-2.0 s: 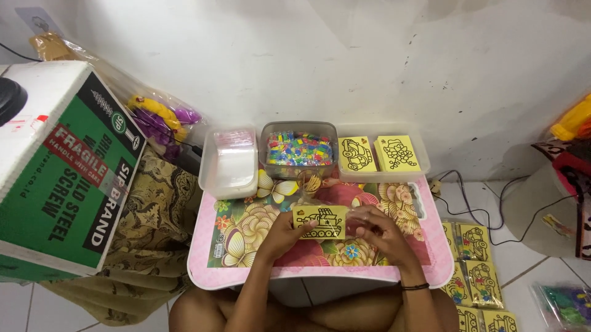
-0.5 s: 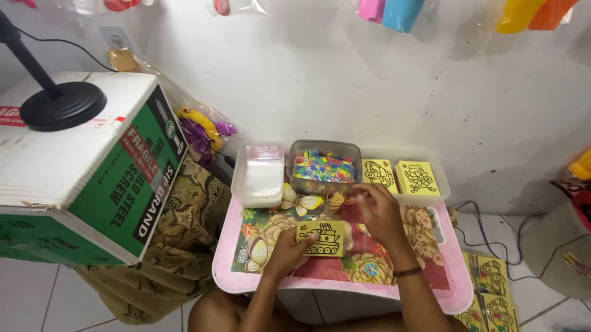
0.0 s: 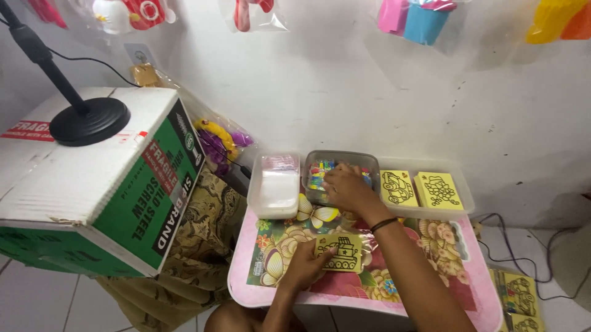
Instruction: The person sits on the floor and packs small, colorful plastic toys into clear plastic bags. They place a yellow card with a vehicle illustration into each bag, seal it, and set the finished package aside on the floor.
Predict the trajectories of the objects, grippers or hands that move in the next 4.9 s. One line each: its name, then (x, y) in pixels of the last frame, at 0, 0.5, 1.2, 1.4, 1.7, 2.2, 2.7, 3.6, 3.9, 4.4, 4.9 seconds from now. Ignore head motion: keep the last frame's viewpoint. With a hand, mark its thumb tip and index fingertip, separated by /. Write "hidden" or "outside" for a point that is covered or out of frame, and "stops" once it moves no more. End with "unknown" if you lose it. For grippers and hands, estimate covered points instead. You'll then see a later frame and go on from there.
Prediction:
small packet of colorful pieces: hidden (326, 179) (359, 175) (403, 204) (407, 250) (395, 253) (385, 248) (359, 241) (352, 244) (347, 248) (346, 247)
right hand: (327, 186)/(325, 184) (313, 190)/(318, 194) (352, 182)/(360, 176) (394, 217)/(410, 189) (412, 258)/(423, 227) (401, 253)/(403, 224) (392, 247)/(391, 222) (365, 245)/(371, 212) (360, 250)/(360, 226) (361, 257)/(361, 242) (363, 257)/(361, 251)

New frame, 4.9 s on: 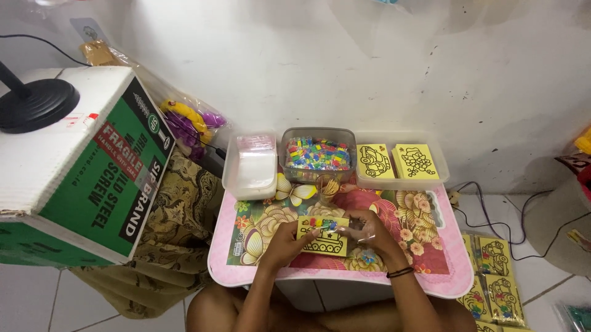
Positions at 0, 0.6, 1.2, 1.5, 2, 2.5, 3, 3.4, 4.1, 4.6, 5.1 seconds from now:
small packet of colorful pieces: (322, 224) (323, 225) (323, 226) (323, 223) (314, 216) (312, 218) (314, 219) (312, 218) (310, 217) stops
thin wooden stick: hidden hidden hidden hidden hidden hidden (322, 180) (321, 181) (379, 218) (350, 223) hidden
left hand: (317, 234)/(311, 240) (311, 230)/(314, 235) (313, 230)/(315, 236) (313, 230)/(313, 237) (302, 222)/(308, 223) (304, 223)/(303, 234) (306, 225)/(305, 232) (305, 225)/(305, 232) (302, 222)/(305, 228) (299, 220)/(307, 218) (297, 220)/(303, 218)
right hand: (340, 233)/(339, 227) (339, 230)/(340, 226) (338, 229)/(341, 225) (338, 228)/(339, 223) (373, 196)/(363, 202) (334, 190)/(328, 190) (319, 185)/(325, 185) (318, 182)/(323, 185) (387, 217)/(388, 214) (356, 225)/(354, 221) (332, 235)/(333, 228)

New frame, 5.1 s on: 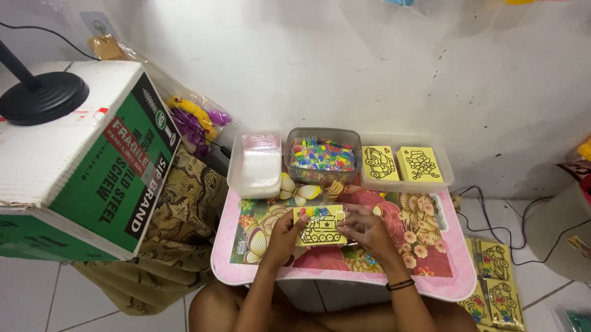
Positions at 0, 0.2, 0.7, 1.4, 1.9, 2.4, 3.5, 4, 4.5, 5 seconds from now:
clear bag with yellow tank card: (320, 225) (321, 227) (321, 225) (320, 224) (320, 224) (320, 225) (320, 220) (347, 227) (337, 246) (334, 246)
small packet of colorful pieces: (314, 213) (315, 214) (317, 214) (319, 217) (320, 221) (318, 221) (312, 213) (346, 240) (342, 256) (339, 255)
left hand: (302, 218)/(308, 215) (305, 217)/(311, 217) (315, 233)/(313, 220) (314, 230)/(312, 216) (313, 229)/(311, 216) (315, 229)/(313, 216) (317, 227)/(313, 214) (321, 234)/(326, 228) (316, 229)/(313, 204) (314, 227)/(311, 212)
right hand: (338, 233)/(339, 226) (337, 230)/(340, 227) (338, 233)/(339, 226) (340, 234)/(340, 230) (344, 234)/(337, 236) (345, 232)/(334, 228) (335, 238)/(370, 189) (364, 217)/(405, 189) (352, 228)/(373, 190) (352, 226)/(363, 193)

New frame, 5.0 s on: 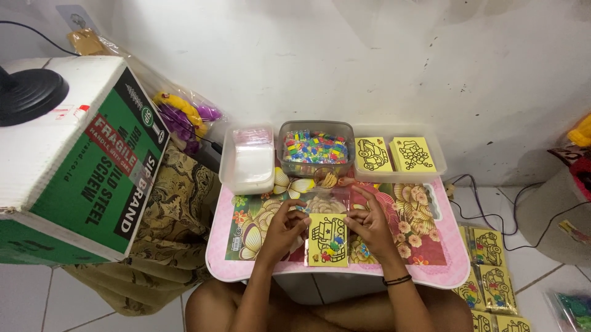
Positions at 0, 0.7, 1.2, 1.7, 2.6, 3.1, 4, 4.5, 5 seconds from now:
left hand: (307, 220)/(305, 206) (308, 220)/(307, 207) (310, 219)/(310, 210) (309, 218)/(309, 209) (306, 215)/(309, 215) (310, 219)/(312, 223) (310, 216)/(314, 217) (317, 223)/(314, 227) (316, 223)/(317, 227)
right hand: (345, 218)/(356, 185) (345, 221)/(346, 201) (342, 220)/(340, 208) (340, 222)/(341, 214) (344, 217)/(344, 215) (345, 215)/(344, 215) (341, 218)/(338, 217) stops

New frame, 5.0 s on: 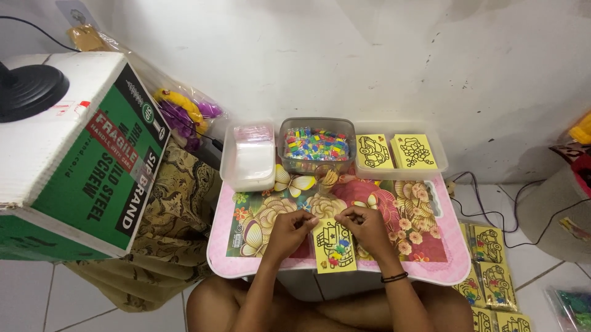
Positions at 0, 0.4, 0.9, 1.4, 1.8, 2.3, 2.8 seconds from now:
clear bag with yellow tank card: (334, 243) (336, 241) (337, 238) (335, 236) (333, 231) (340, 221) (403, 236)
small packet of colorful pieces: (340, 251) (343, 247) (344, 246) (341, 243) (340, 237) (345, 226) (403, 244)
left hand: (317, 222)/(318, 225) (316, 218)/(314, 224) (316, 217)/(315, 223) (311, 215)/(313, 221) (308, 211)/(310, 216) (302, 209)/(310, 211) (304, 215)/(306, 213)
right hand: (337, 219)/(338, 219) (339, 214)/(346, 215) (345, 206)/(348, 212) (353, 207)/(352, 208) (345, 215)/(350, 196) (355, 209)/(354, 206) (415, 232)/(416, 224)

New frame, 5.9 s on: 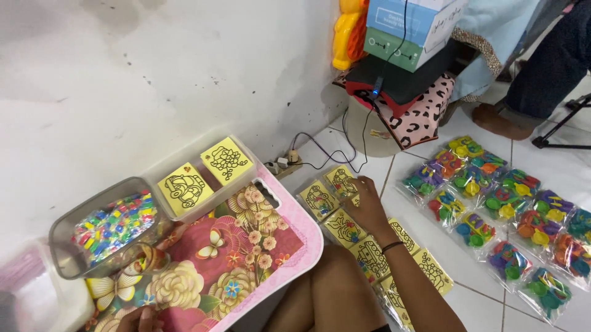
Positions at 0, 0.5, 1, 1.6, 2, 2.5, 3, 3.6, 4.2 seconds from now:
empty clear plastic bag: hidden hidden hidden hidden hidden (44, 280) (18, 296) (1, 307) (162, 276)
left hand: (146, 308)/(157, 310) (154, 311)/(163, 307) (141, 321)/(153, 315) (77, 329)/(76, 319) (66, 298)/(63, 304) (76, 290)/(68, 302) (39, 306)/outside outside/(1, 314) (143, 313)/(149, 308)
right hand: (346, 199)/(348, 181) (251, 255)/(243, 244) (199, 258)/(197, 245) (192, 260)/(199, 252) (186, 257)/(192, 247) (184, 257)/(194, 255) (192, 248)/(199, 249) (196, 248)/(199, 247) (213, 237)/(195, 252)

